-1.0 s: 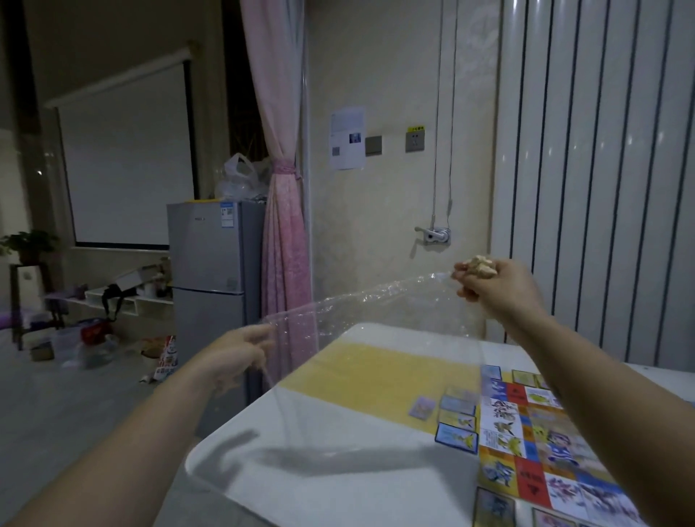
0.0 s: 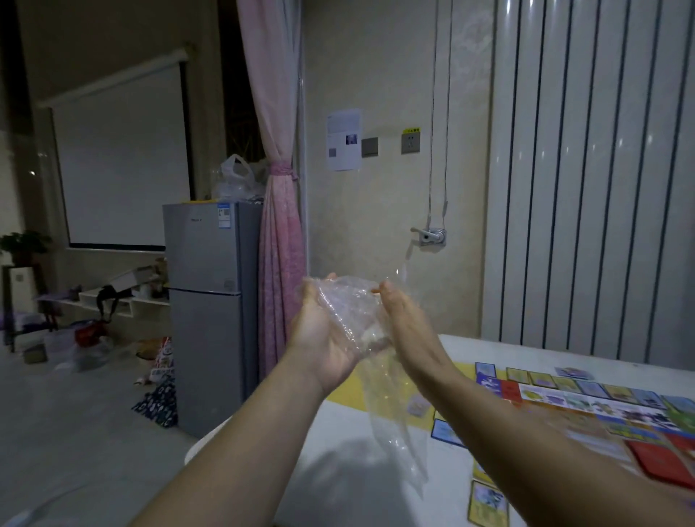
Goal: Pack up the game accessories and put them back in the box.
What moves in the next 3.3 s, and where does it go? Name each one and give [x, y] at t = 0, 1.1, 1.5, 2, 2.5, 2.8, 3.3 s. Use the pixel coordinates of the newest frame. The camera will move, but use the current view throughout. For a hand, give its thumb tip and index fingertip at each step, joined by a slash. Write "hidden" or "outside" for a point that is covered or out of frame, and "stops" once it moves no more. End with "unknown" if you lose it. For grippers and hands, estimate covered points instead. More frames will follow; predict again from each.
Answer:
clear plastic wrapper: [367, 337] [334, 365] [273, 461] outside outside outside outside
crumpled cream tissue: hidden [364, 351] [305, 466] outside outside outside outside
left hand: [332, 274]/[368, 283] [320, 321]/[350, 326] [300, 455]/[295, 437] outside outside outside outside
right hand: [373, 276]/[355, 293] [355, 368]/[347, 373] [269, 511]/[284, 395] outside outside outside outside

